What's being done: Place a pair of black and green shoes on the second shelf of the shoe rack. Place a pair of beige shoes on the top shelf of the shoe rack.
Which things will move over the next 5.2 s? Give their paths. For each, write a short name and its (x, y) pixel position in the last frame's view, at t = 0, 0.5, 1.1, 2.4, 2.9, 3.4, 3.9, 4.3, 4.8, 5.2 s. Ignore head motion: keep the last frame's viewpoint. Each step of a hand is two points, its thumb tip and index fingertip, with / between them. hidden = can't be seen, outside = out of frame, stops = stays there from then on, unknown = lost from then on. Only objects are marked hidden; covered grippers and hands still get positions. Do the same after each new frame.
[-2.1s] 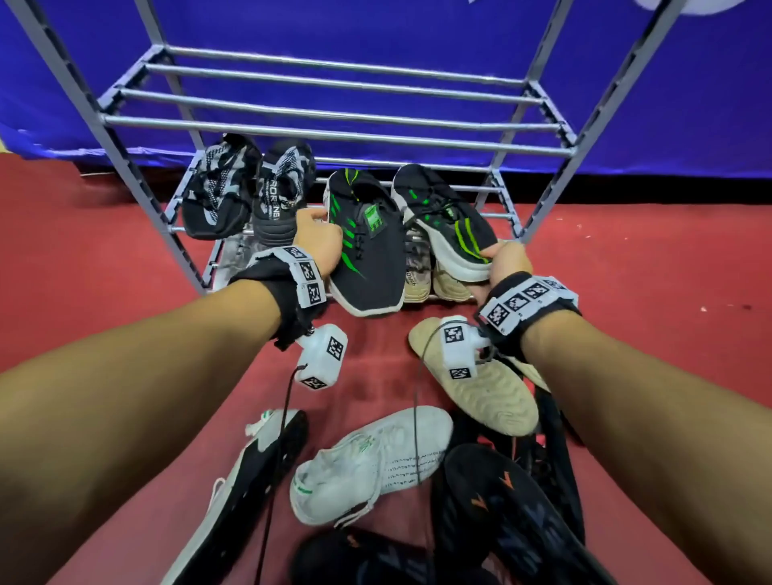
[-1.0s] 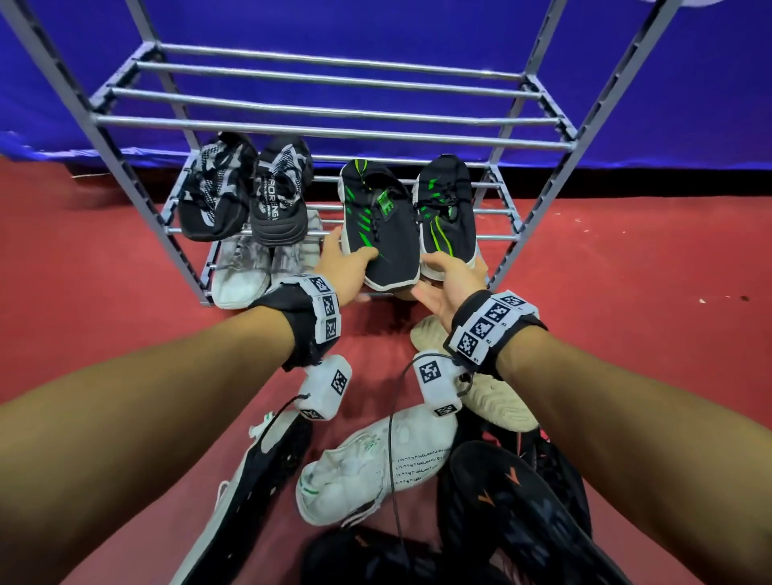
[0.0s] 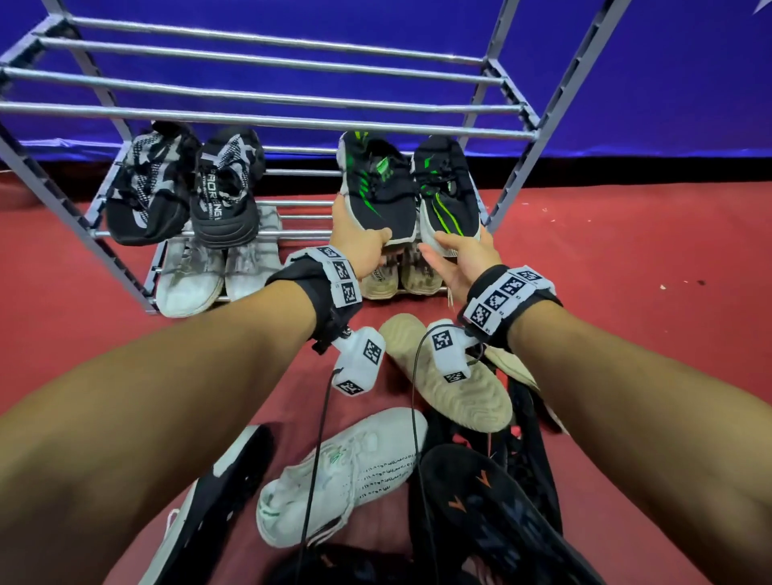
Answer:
beige sneaker with yellow stripe: (446, 375) (446, 375) (446, 375) (448, 374) (420, 375) (412, 384) (406, 382) (399, 386) (356, 372) (317, 370)
beige sneaker with yellow stripe: (519, 374) (519, 374) (519, 374) (519, 374) (519, 374) (531, 355) (538, 342) (497, 322) (435, 362) (390, 364)
left hand: (389, 231)/(358, 196) (401, 228)/(370, 208) (388, 243)/(364, 212) (404, 335)/(406, 331) (415, 337)/(377, 352) (420, 352)/(397, 323) (410, 372)/(411, 331) (394, 380)/(400, 329) (345, 352)/(353, 334) (313, 346)/(317, 327)
right hand: (437, 238)/(464, 219) (441, 231)/(465, 209) (439, 249)/(474, 226) (456, 345)/(453, 346) (431, 331)/(415, 347) (463, 330)/(454, 331) (498, 349)/(498, 316) (486, 324)/(492, 290) (435, 305)/(435, 283) (408, 296)/(414, 277)

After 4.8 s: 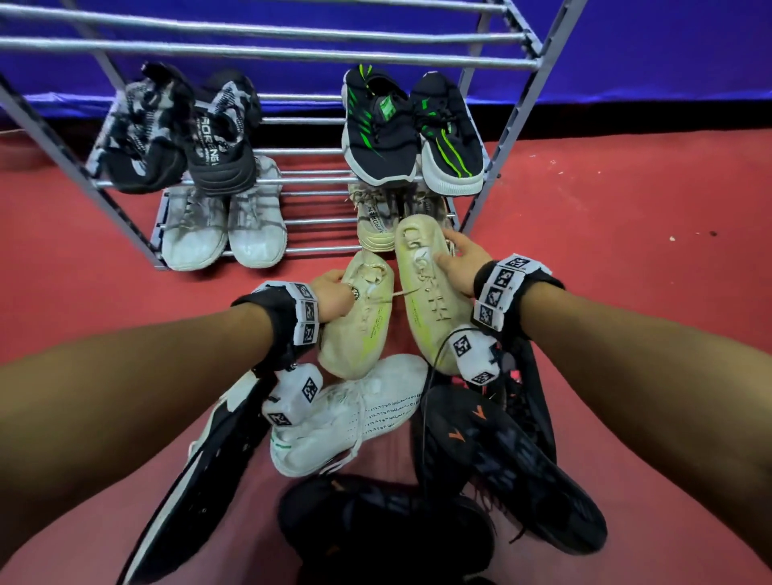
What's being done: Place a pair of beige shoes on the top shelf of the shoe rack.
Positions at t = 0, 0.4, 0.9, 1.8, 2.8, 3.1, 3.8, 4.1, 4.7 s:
beige sneaker with yellow stripe: (358, 316) (322, 310) (294, 302) (275, 178) (170, 24) (162, 14) outside outside outside
beige sneaker with yellow stripe: (432, 293) (398, 287) (385, 274) (386, 119) (300, 34) (289, 22) outside (195, 1) outside
left hand: (348, 298)/(355, 282) (316, 290)/(319, 273) (290, 271)/(301, 250) (231, 134)/(214, 141) (145, 27)/(149, 6) (149, 35)/(123, 17) (35, 30)/outside (30, 21)/outside (54, 37)/outside
right hand: (436, 252)/(436, 231) (409, 242)/(415, 224) (401, 230)/(393, 215) (383, 45)/(384, 14) (270, 4)/outside (274, 0)/(313, 4) (186, 28)/(227, 1) (141, 35)/(192, 21) (119, 0)/(171, 18)

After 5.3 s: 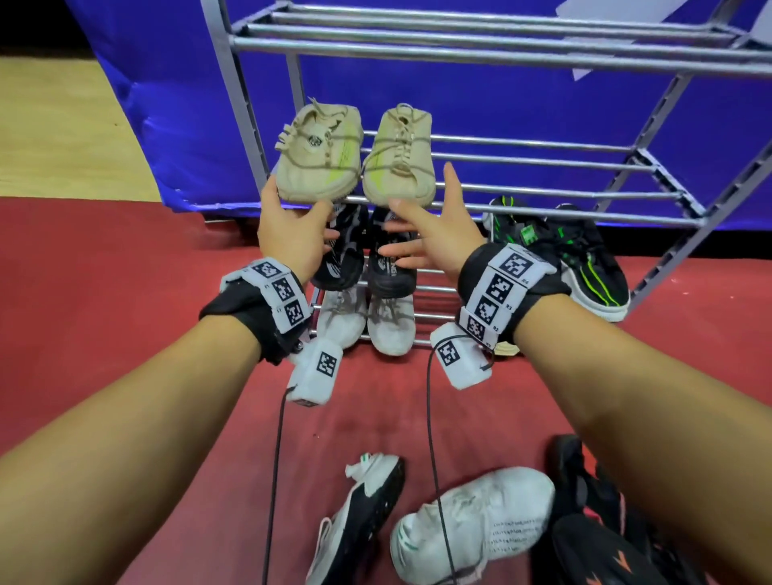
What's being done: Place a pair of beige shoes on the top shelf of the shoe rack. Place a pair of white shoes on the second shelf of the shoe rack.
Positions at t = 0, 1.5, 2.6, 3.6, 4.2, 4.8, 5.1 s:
white knit sneaker: (358, 519) (362, 575) (382, 527) (536, 258) (579, 219) (571, 207) (565, 174)
white knit sneaker: (473, 525) (473, 525) (484, 493) (607, 309) (632, 231) (616, 209) (610, 199)
left hand: (327, 200)/(291, 174) (394, 507)/(410, 476) (393, 467)/(406, 447) (495, 170)/(457, 180) (548, 162)/(531, 165) (585, 243)/(547, 212) (580, 230)/(522, 191)
right hand: (391, 196)/(448, 166) (487, 461)/(469, 450) (509, 457)/(492, 464) (624, 347)/(636, 347) (665, 247)/(623, 247) (614, 234)/(613, 209) (637, 203)/(627, 197)

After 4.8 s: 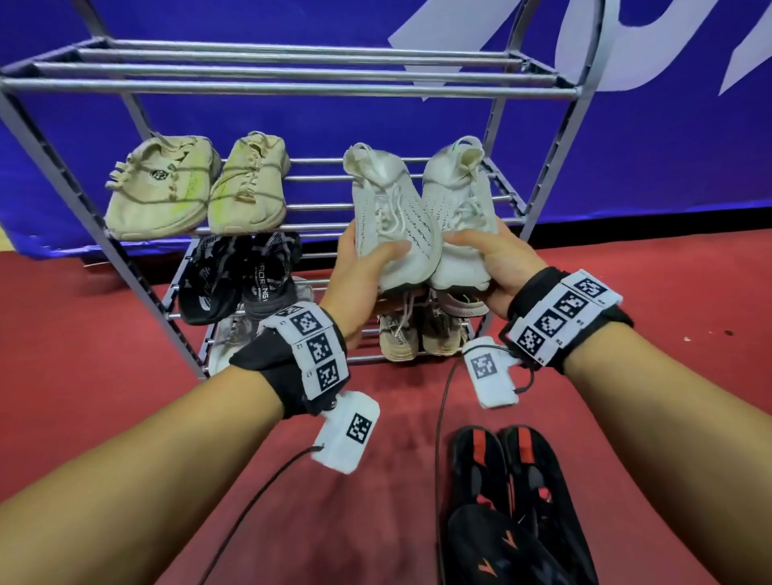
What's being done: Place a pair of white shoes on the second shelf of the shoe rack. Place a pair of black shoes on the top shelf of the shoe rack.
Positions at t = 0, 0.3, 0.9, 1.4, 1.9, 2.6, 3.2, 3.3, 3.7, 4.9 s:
white knit sneaker: (393, 220) (383, 189) (378, 188) (402, 187) (413, 179) (412, 174) (414, 183) stops
white knit sneaker: (460, 215) (456, 206) (454, 202) (484, 186) (482, 177) (492, 185) stops
black shoe with red tabs: (478, 476) (478, 476) (478, 476) (478, 476) (478, 476) (478, 476) (478, 476) (478, 476) (478, 491) (390, 404)
black shoe with red tabs: (543, 497) (543, 497) (543, 497) (543, 497) (543, 497) (543, 497) (543, 497) (543, 497) (533, 490) (454, 396)
left hand: (405, 251)/(381, 226) (404, 240)/(358, 209) (389, 226)/(355, 207) (409, 228)/(370, 203) (418, 202)/(406, 189) (431, 210)/(402, 199) (452, 359)/(445, 367) (458, 386)/(454, 389) (473, 445)/(469, 445) (395, 357)/(381, 336)
right hand: (435, 240)/(444, 217) (448, 211)/(454, 205) (446, 256)/(461, 218) (487, 217)/(508, 208) (502, 218)/(506, 190) (489, 225)/(530, 209) (492, 407)/(499, 412) (503, 421)/(511, 422) (525, 461)/(535, 475) (462, 358)/(460, 358)

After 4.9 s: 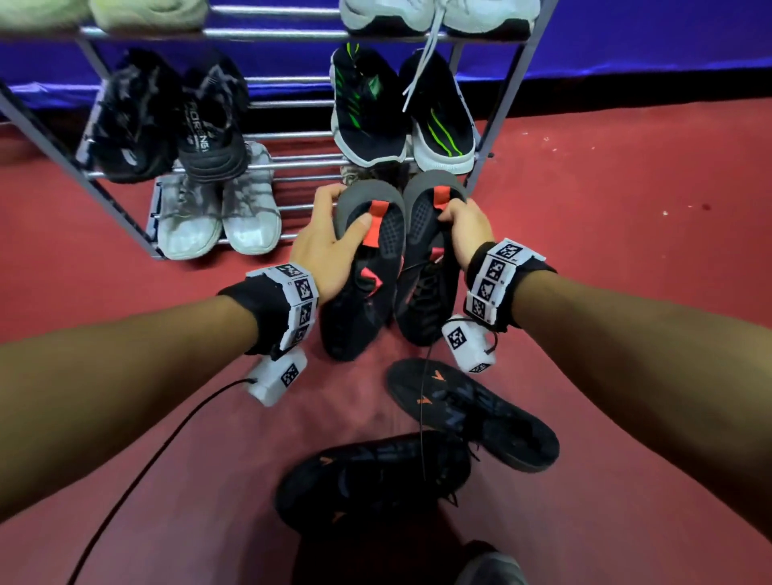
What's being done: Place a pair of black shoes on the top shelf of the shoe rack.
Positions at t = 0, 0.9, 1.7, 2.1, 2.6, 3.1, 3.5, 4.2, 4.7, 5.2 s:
black shoe with red tabs: (362, 268) (329, 259) (311, 278) (276, 241) outside outside outside outside outside outside
black shoe with red tabs: (429, 257) (365, 243) (380, 271) (382, 240) outside outside outside outside outside outside
left hand: (366, 214)/(349, 193) (334, 324)/(321, 266) (302, 293)/(288, 259) (213, 285)/(234, 238) (116, 1)/outside outside outside outside outside outside
right hand: (440, 216)/(438, 219) (344, 313)/(369, 263) (402, 287)/(405, 272) (411, 270)/(394, 252) (400, 18)/outside outside outside outside outside outside

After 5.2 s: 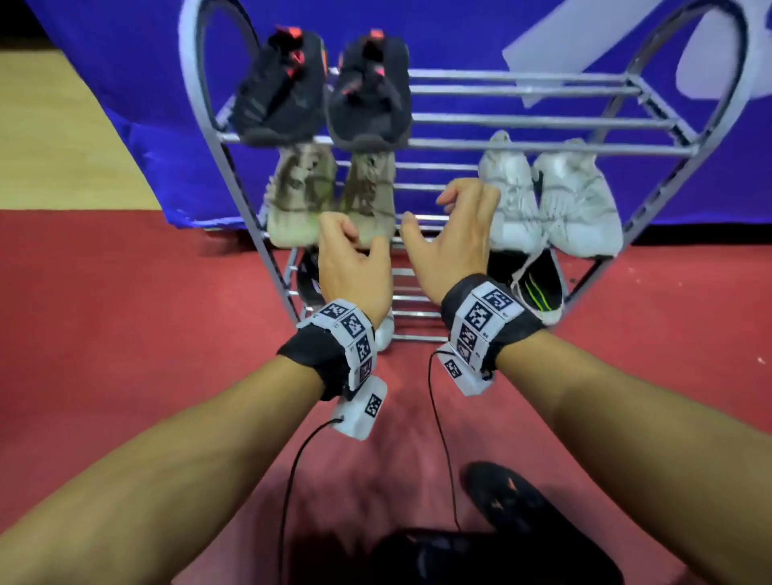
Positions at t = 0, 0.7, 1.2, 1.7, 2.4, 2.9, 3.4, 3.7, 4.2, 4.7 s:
black sneaker with orange logos: (440, 557) (440, 557) (440, 557) (451, 579) (431, 487) (443, 470) (460, 440) (469, 359) (557, 113) (543, 93)
black sneaker with orange logos: (537, 521) (537, 521) (522, 516) (508, 516) (494, 457) (497, 472) (508, 448) (553, 377) (738, 93) (718, 35)
left hand: (376, 242)/(358, 238) (453, 445)/(455, 437) (432, 529)/(428, 520) (412, 551)/(414, 546) (393, 446)/(379, 447) (432, 471)/(423, 441) (451, 432)/(449, 404) (440, 338)/(444, 333) (491, 96)/(487, 83) (516, 67)/(496, 58)
right hand: (410, 218)/(439, 206) (468, 435)/(458, 429) (493, 495)/(499, 459) (489, 481)/(490, 475) (484, 437)/(496, 431) (492, 462)/(496, 476) (517, 457)/(515, 445) (528, 378)/(526, 357) (661, 158)/(664, 147) (636, 101)/(623, 93)

